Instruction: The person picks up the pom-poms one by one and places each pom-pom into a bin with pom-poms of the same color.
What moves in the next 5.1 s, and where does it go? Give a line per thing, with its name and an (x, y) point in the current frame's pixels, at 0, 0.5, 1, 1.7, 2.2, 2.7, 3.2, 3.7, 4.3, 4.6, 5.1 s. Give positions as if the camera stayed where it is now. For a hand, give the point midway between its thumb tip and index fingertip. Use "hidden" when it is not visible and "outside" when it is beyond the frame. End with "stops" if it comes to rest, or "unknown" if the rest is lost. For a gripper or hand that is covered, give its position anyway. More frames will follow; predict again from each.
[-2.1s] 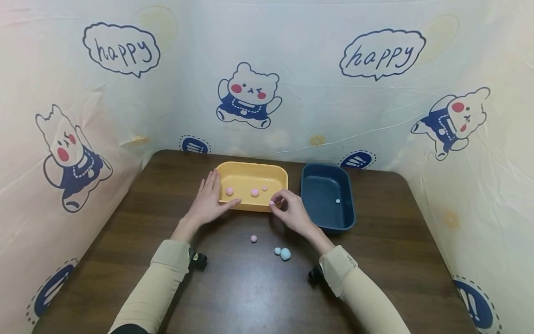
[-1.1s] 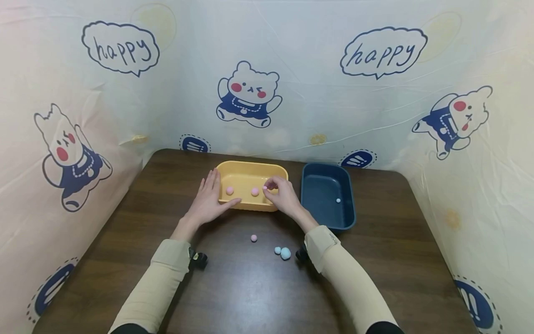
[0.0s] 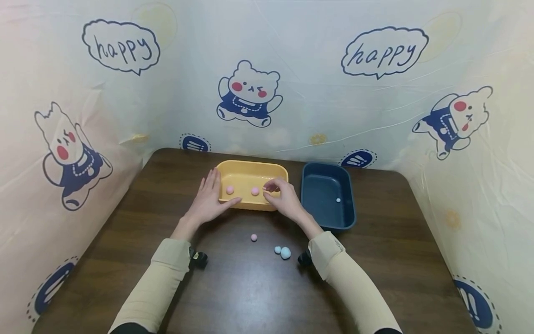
medium pink pom-pom: (254, 238) (254, 238) (254, 238) (254, 238) (254, 238) (254, 240) (256, 238) (259, 233) (260, 224) (261, 218) (264, 203)
right hand: (256, 191) (255, 206) (251, 221) (244, 238) (244, 241) (245, 243) (247, 240) (248, 234) (251, 226) (252, 220) (255, 205)

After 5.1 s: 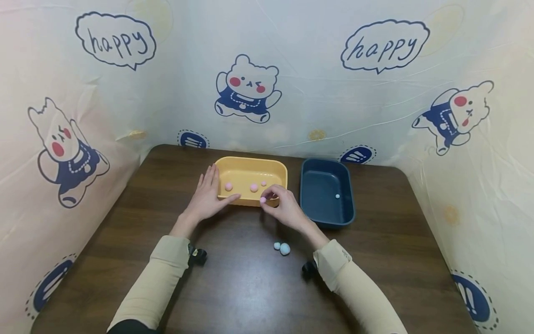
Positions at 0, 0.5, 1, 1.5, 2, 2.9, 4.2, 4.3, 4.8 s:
medium pink pom-pom: (263, 199) (263, 190) (264, 185) (260, 180) (267, 184) (279, 191) stops
right hand: (253, 202) (254, 190) (254, 186) (250, 182) (249, 181) (283, 185) (333, 201) stops

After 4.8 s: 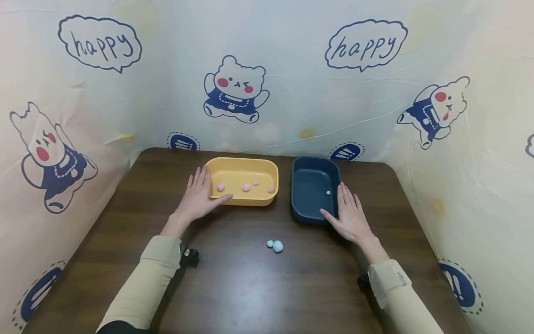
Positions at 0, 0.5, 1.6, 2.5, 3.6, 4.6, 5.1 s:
medium light blue pom-pom: (270, 243) (270, 243) (270, 243) (270, 243) (267, 239) (269, 227) (278, 220)
left hand: (210, 181) (216, 185) (256, 235) (262, 241) (260, 241) (263, 230) (272, 223)

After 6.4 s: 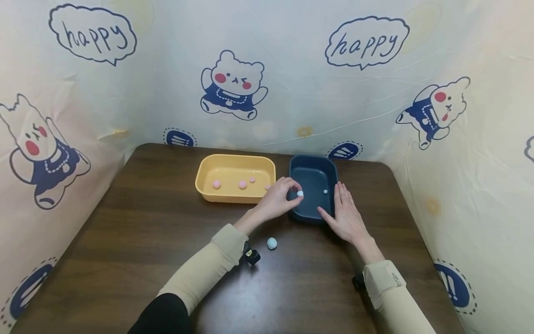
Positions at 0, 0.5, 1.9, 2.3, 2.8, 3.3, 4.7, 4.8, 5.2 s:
medium light blue pom-pom: (300, 194) (306, 189) hidden (296, 204) stops
large light blue pom-pom: (272, 243) (272, 243) (272, 243) (272, 243) (272, 243) (272, 243) (278, 236) (280, 234) (288, 220)
left hand: (294, 195) (300, 190) (292, 197) (281, 205) (270, 220) (266, 238) (273, 238) (275, 236) (283, 222)

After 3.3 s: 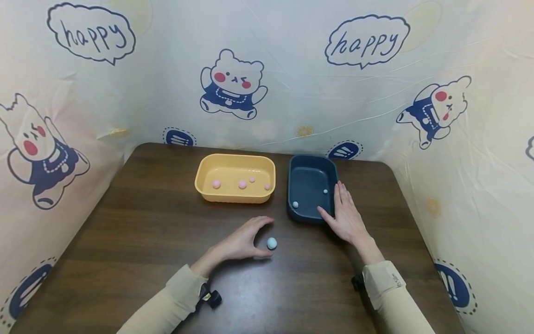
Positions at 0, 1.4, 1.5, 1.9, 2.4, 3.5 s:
large light blue pom-pom: (272, 243) (278, 236) (280, 234) (287, 220) (297, 203) (310, 191)
left hand: (266, 237) (273, 238) (274, 236) (282, 222) (292, 205) (305, 192)

